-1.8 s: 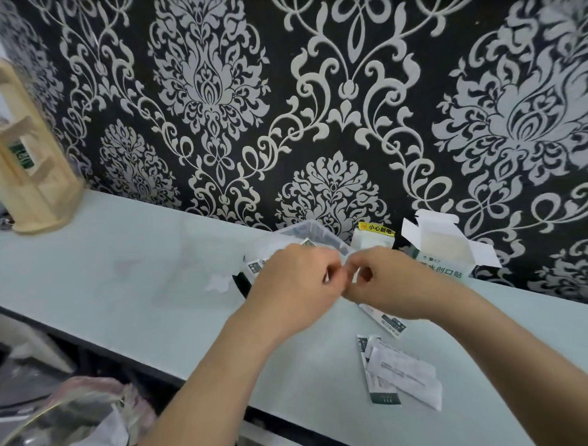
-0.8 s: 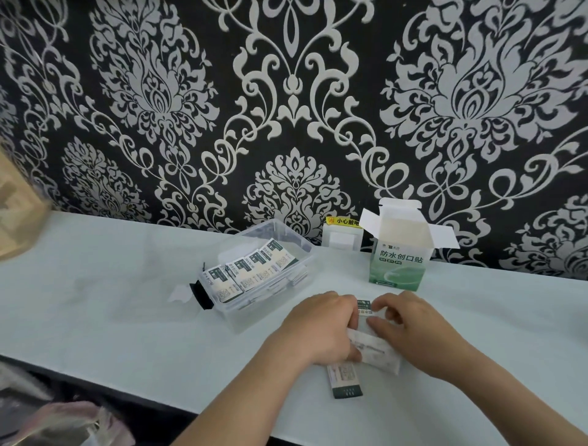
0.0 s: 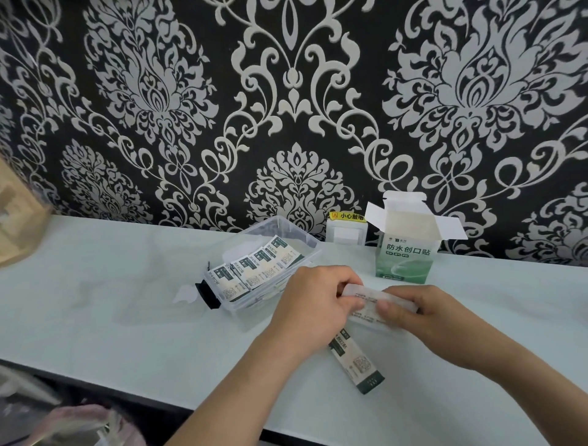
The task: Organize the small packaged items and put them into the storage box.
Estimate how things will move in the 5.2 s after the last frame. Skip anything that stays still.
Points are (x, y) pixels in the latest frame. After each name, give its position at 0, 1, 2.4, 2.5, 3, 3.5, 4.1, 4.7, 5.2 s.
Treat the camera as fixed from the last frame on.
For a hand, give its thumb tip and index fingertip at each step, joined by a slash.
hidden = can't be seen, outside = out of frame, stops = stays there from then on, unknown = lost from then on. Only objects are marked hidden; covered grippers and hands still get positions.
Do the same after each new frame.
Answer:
bunch of white bandage packets: (375, 305) (418, 275) hidden hidden (382, 321) (392, 338) (420, 315) (450, 291) (423, 310)
green-tipped bandage packet: (354, 360) (354, 360) (354, 360) (354, 360) (352, 358) (367, 353) (373, 348) (402, 301) (386, 280)
green-tipped bandage packet: hidden hidden (360, 312) (358, 313) (351, 293) (353, 327) (361, 330) (363, 345) (361, 266)
left hand: (365, 297)/(364, 290) (394, 261)/(391, 266) (361, 321)/(362, 296) (360, 319)/(359, 296) (348, 305)/(354, 288) (355, 350)/(371, 319) (360, 347)/(368, 322) (366, 352)/(367, 324) (380, 280)/(391, 297)
right hand: (372, 303)/(375, 327) (419, 280)/(403, 271) (358, 337)/(372, 294) (348, 350)/(365, 297) (353, 354)/(361, 315) (377, 355)/(380, 349) (378, 327)/(374, 303) (417, 300)/(424, 306) (379, 296)/(381, 313)

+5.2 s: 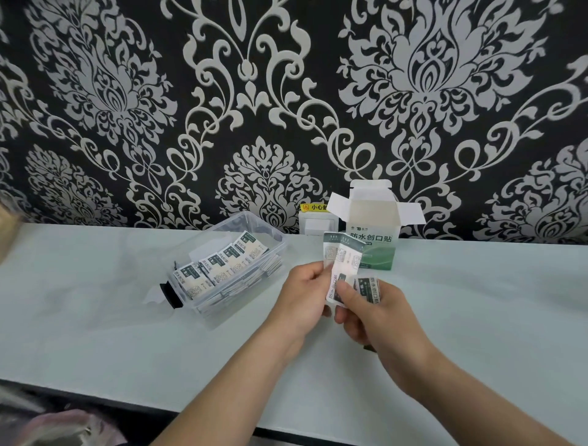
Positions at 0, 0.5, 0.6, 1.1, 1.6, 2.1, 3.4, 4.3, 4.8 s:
bunch of white bandage packets: (368, 296) (380, 300) (381, 296) (369, 296) (377, 312) (355, 297) (241, 263) (214, 261) (215, 269)
green-tipped bandage packet: (345, 269) (324, 259) (331, 264) (362, 282) hidden hidden hidden hidden hidden
left hand: (340, 269)/(351, 285) (329, 251)/(350, 260) (337, 262)/(350, 255) (370, 270)/(365, 293) (393, 350)/(396, 271) (360, 293)/(365, 277) (227, 227)/(240, 237) (196, 272)/(193, 286) (193, 271)/(204, 279)
right hand: (337, 285)/(339, 301) (363, 263)/(347, 282) (373, 255)/(347, 263) (363, 248)/(332, 246) (351, 292)/(330, 287) (358, 310)/(356, 312) (247, 262)/(248, 257) (233, 253)/(233, 251) (226, 264)/(233, 255)

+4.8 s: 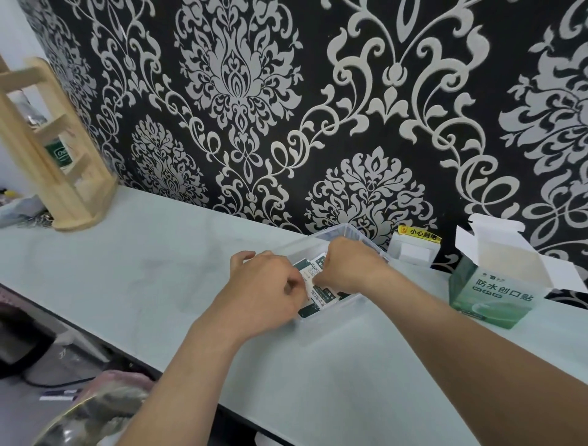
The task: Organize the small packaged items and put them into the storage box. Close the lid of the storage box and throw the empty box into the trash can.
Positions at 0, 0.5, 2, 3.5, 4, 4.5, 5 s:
clear plastic storage box: (326, 283) (326, 283) (326, 283) (318, 302) (317, 300) (320, 292) (304, 267)
clear lid with sticker: (207, 280) (200, 285) (337, 246) (315, 272) (314, 271) (317, 267) (301, 246)
green and white bandage carton: (503, 283) (503, 283) (503, 283) (503, 283) (503, 283) (503, 283) (483, 294)
left hand: (298, 281)/(303, 290) (256, 292)/(226, 264) (288, 252)/(279, 222) (268, 264)/(251, 248) (262, 265)/(252, 256) (361, 310)/(350, 264) (334, 286)/(362, 262)
right hand: (321, 276)/(333, 270) (318, 251)/(328, 270) (391, 235)/(390, 254) (366, 272)/(371, 278) (373, 261)/(372, 261) (424, 247)/(431, 225) (484, 311)/(451, 267)

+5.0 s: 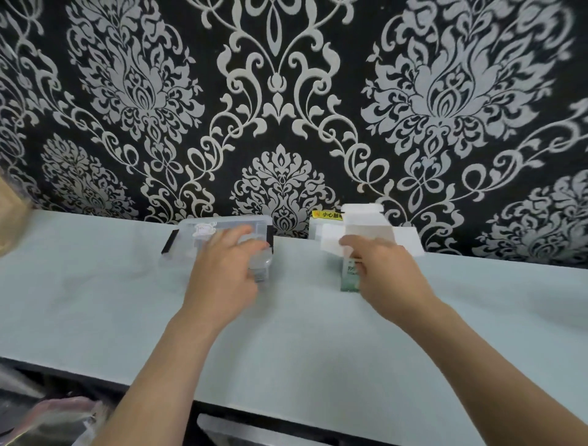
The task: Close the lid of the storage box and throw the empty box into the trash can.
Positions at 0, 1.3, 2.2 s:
clear plastic storage box: (221, 256) hidden (230, 264)
green and white bandage carton: (366, 253) (69, 344) outside
left hand: (244, 266)/(267, 242) (74, 278)/(114, 252) outside
right hand: (363, 265)/(338, 235) (166, 315)/(162, 233) outside/(61, 442)

